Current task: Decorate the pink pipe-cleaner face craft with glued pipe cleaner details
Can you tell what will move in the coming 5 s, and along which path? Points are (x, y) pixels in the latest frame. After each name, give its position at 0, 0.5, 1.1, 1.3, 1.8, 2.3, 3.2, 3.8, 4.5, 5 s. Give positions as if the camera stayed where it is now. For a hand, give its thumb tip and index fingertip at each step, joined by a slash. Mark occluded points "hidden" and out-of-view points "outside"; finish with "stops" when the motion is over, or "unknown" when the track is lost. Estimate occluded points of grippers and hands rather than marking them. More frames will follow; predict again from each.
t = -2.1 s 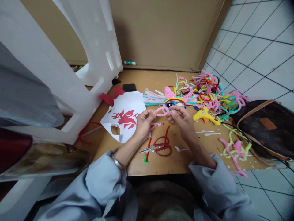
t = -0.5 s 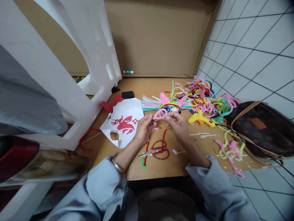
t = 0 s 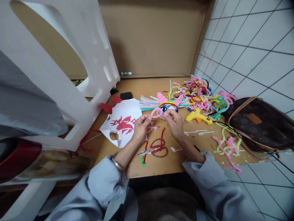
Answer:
pink pipe-cleaner loop: (157, 112) (157, 112) (160, 115) (162, 114) (160, 106) (162, 109) (164, 110) stops
left hand: (153, 116)/(152, 120) (152, 116)/(151, 120) (155, 116)/(155, 120) (156, 115)/(156, 118) (151, 101)/(153, 104) (153, 104)/(154, 108) (159, 110)/(157, 108) (160, 111)/(159, 109) stops
right hand: (165, 113)/(166, 119) (162, 116)/(163, 104) (161, 117)/(160, 112) (162, 116)/(162, 113) (167, 105)/(169, 100) (164, 111)/(165, 107) stops

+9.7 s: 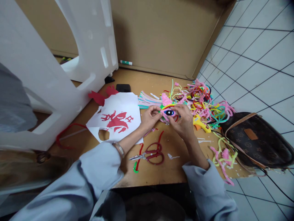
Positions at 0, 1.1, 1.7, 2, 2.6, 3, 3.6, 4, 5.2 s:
left hand: (165, 114)/(160, 111) (166, 111)/(161, 105) (164, 111)/(158, 107) (164, 112)/(157, 108) (163, 112)/(158, 108) (158, 114)/(157, 109) (162, 114)/(158, 109) (160, 115)/(156, 115) (165, 118)/(164, 112)

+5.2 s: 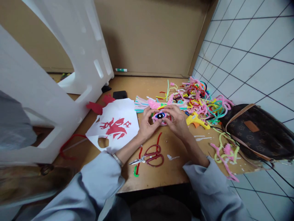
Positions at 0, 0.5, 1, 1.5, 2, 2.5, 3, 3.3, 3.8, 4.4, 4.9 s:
left hand: (161, 120)/(159, 113) (156, 119)/(153, 115) (156, 116)/(154, 116) (156, 116)/(154, 115) (156, 116)/(154, 118) (155, 116)/(155, 117) (156, 115)/(156, 118) (157, 115)/(154, 118) (157, 116)/(155, 116) (157, 115)/(157, 114) (156, 116)/(158, 114)

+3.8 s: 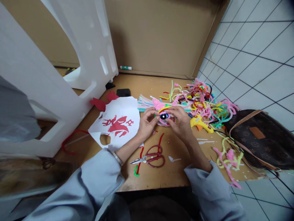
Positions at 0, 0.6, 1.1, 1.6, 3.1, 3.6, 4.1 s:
yellow hot glue gun: (199, 123) (199, 123) (199, 123) (199, 123) hidden (201, 119) (205, 104)
left hand: (160, 116)/(158, 115) (160, 115)/(161, 114) (160, 115)/(162, 114) (165, 119)/(164, 112) (163, 119)/(161, 113) stops

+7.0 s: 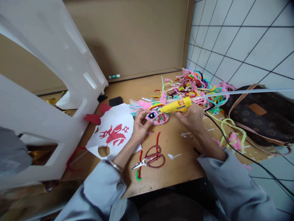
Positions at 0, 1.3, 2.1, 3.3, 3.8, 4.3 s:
yellow hot glue gun: (177, 106) (177, 106) (174, 108) (185, 113) (194, 115) (194, 115)
right hand: (177, 111)/(180, 109) (181, 111)/(182, 110) (180, 113)/(179, 110) (189, 109)/(190, 104) (158, 109)/(161, 98) (157, 111)/(162, 100)

